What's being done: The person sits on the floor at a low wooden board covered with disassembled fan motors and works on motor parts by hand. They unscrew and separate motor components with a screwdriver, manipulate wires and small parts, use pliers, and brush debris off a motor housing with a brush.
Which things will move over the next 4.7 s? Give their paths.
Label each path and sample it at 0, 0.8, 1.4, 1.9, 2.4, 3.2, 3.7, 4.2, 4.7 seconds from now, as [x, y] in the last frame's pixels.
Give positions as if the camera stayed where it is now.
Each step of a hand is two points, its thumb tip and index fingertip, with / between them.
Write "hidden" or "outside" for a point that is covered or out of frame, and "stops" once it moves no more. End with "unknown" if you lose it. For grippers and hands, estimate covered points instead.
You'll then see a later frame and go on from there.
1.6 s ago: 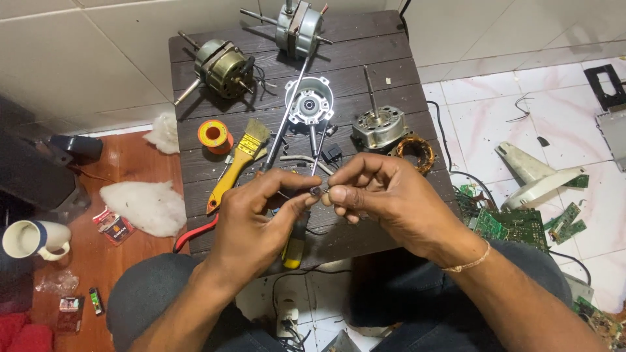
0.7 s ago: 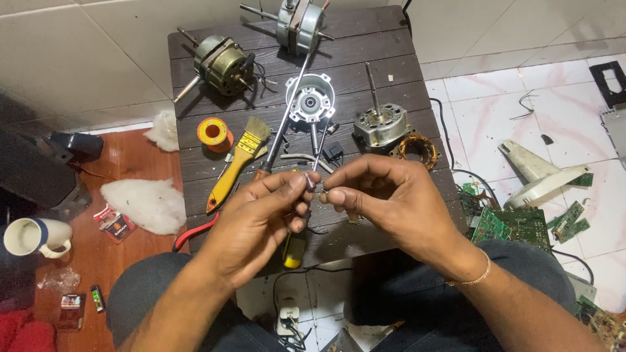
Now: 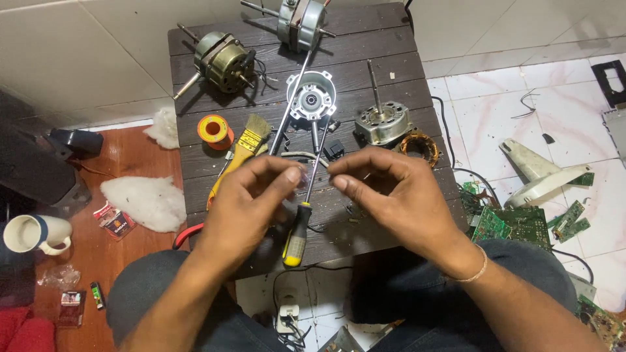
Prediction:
long screwdriver with orange-brown handle: [279, 137] [276, 139] [302, 141] stops
small dark capacitor: [302, 176] [306, 162] stops
small white electrical component: hidden [274, 176] [274, 176] [274, 176] [274, 176] [274, 175] [278, 159] [325, 179] [316, 169]
left hand: [293, 177]/[302, 174] [252, 158]/[250, 144] [256, 175]/[269, 156] [251, 174]/[248, 159] [258, 173]/[255, 154] [268, 183]/[263, 172] [273, 165]/[272, 158] [314, 191]/[317, 179] [304, 175]/[317, 160]
right hand: [334, 189]/[330, 175] [342, 178]/[336, 167] [344, 185]/[337, 170] [344, 188]/[333, 174] [348, 189]/[334, 175] [346, 190]/[334, 178] [343, 190]/[335, 180] stops

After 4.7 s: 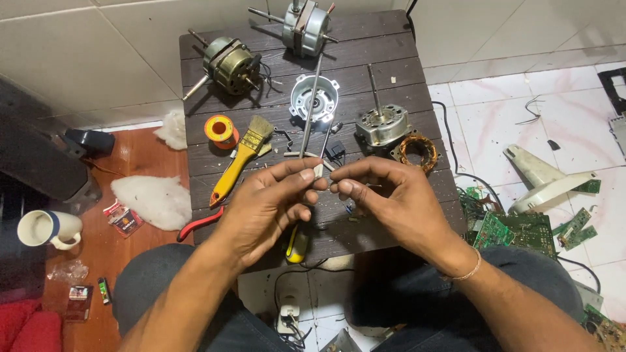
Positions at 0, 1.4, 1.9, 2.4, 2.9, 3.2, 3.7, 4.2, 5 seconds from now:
small white electrical component: [318, 171] [270, 180] [270, 180] hidden hidden hidden hidden hidden hidden
small part wrapped in pale yellow tape: [264, 150] [270, 147] [275, 147] [297, 156] [318, 181] [327, 189] [325, 189] [323, 193] [322, 193]
left hand: [305, 176]/[319, 163] [255, 172]/[261, 145] [269, 154]/[269, 145] [286, 161]/[294, 165] [309, 183]/[317, 186] [320, 186]/[326, 181] [318, 195]/[329, 178] [317, 203]/[329, 179] [314, 195]/[324, 181]
right hand: [341, 192]/[334, 181] [343, 198]/[334, 186] [345, 203]/[337, 191] [344, 205]/[335, 193] [342, 199]/[336, 188] [343, 195]/[334, 184] [343, 197]/[333, 186] [343, 198]/[332, 187] [341, 202]/[330, 189]

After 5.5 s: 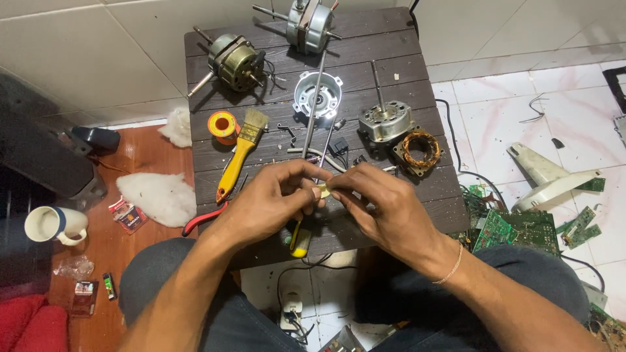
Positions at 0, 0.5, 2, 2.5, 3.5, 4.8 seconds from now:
small part wrapped in pale yellow tape: [323, 191] [322, 192] [321, 190] [302, 160] [305, 170] [334, 186]
left hand: [314, 194]/[325, 177] [319, 194]/[327, 177] [319, 192]/[325, 180] [298, 166]/[305, 146] [300, 161]/[309, 159] [326, 182]/[331, 175]

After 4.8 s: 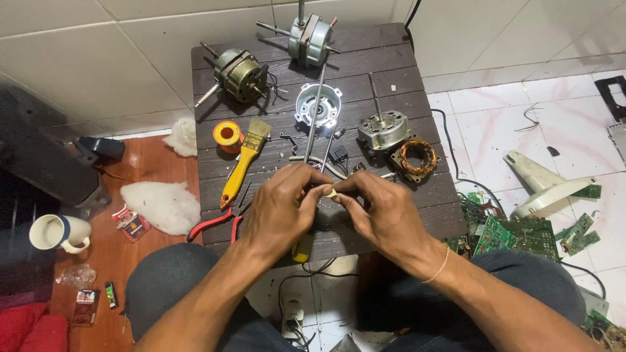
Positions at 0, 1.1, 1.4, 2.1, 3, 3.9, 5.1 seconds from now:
yellow-handled paintbrush: [246, 161] [246, 161] [246, 156] [264, 140] [214, 156] [224, 155] [339, 174]
silver motor end cover: [318, 107] [318, 107] [318, 107] [318, 107] [318, 107] [317, 121] [354, 151]
long screwdriver with orange-brown handle: [308, 151] [308, 151] [308, 151] [308, 151] [295, 155] [288, 150] [288, 150]
small part wrapped in pale yellow tape: [331, 193] [342, 207] [351, 210] stops
left hand: [324, 189]/[328, 183] [229, 157]/[228, 159] [244, 180]/[222, 170] [268, 148]/[251, 134] [253, 144]/[242, 138] [240, 140]/[238, 139] [324, 186]/[330, 170]
right hand: [340, 195]/[338, 190] [354, 195]/[353, 189] [367, 185]/[365, 179] [379, 166]/[377, 159] [291, 159]/[299, 155] [334, 107]/[340, 104] [359, 125]/[343, 119]

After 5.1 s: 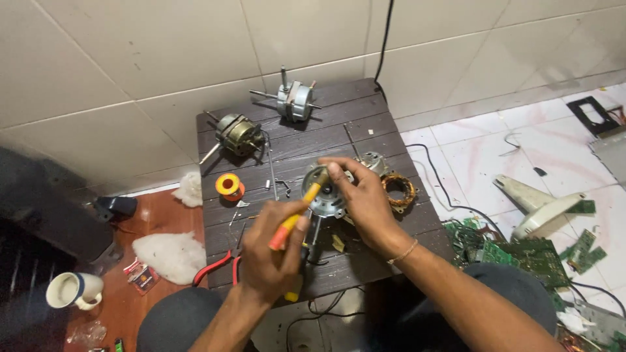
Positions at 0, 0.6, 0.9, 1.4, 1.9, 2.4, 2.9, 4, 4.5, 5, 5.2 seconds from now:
yellow-handled paintbrush: [299, 208] [288, 212] [306, 216] [298, 220] [284, 214] [303, 219] [291, 227] [251, 220] [253, 212] [273, 219] [252, 204]
silver motor end cover: [325, 190] [319, 192] [320, 190] [321, 189] [324, 187] [323, 187] [312, 194] [372, 162] [340, 205] [325, 213] [328, 225]
left hand: [301, 221]/[306, 207] [284, 214]/[286, 209] [310, 228]/[310, 211] [301, 222]/[302, 216] [288, 215]/[288, 205] [308, 224]/[312, 213] [295, 224]/[292, 217] [215, 197]/[234, 201] [237, 207]/[243, 208] [264, 206]/[269, 211] [235, 190]/[248, 197]
right hand: [330, 167]/[319, 163] [323, 174]/[318, 165] [329, 172]/[322, 165] [325, 178]/[328, 166] [332, 173]/[333, 163] [334, 174]/[333, 164] [320, 182]/[320, 168] [372, 153]/[339, 152] [334, 188]/[313, 178] [322, 199]/[305, 197] [324, 211]/[299, 202]

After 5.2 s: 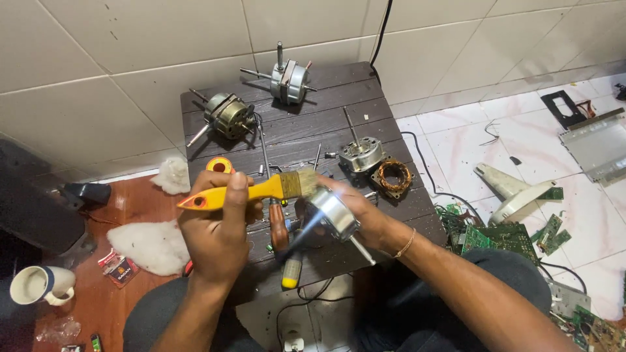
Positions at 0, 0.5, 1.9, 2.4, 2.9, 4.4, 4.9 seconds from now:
yellow-handled paintbrush: [254, 192] [290, 211] [262, 194] [270, 203] [274, 206] [237, 170] [231, 176]
silver motor end cover: [332, 214] [355, 190] [429, 128] [429, 137] [383, 139] [376, 138] [376, 138]
left hand: [238, 176]/[250, 184] [280, 209]/[281, 206] [255, 182]/[260, 190] [274, 195]/[276, 198] [286, 201]/[286, 207] [230, 165]/[235, 163] [239, 180]/[245, 168]
right hand: [325, 200]/[297, 191] [351, 168]/[305, 162] [441, 121]/[443, 104] [444, 129]/[437, 113] [391, 128]/[394, 121] [349, 165]/[342, 157] [321, 203]/[315, 201]

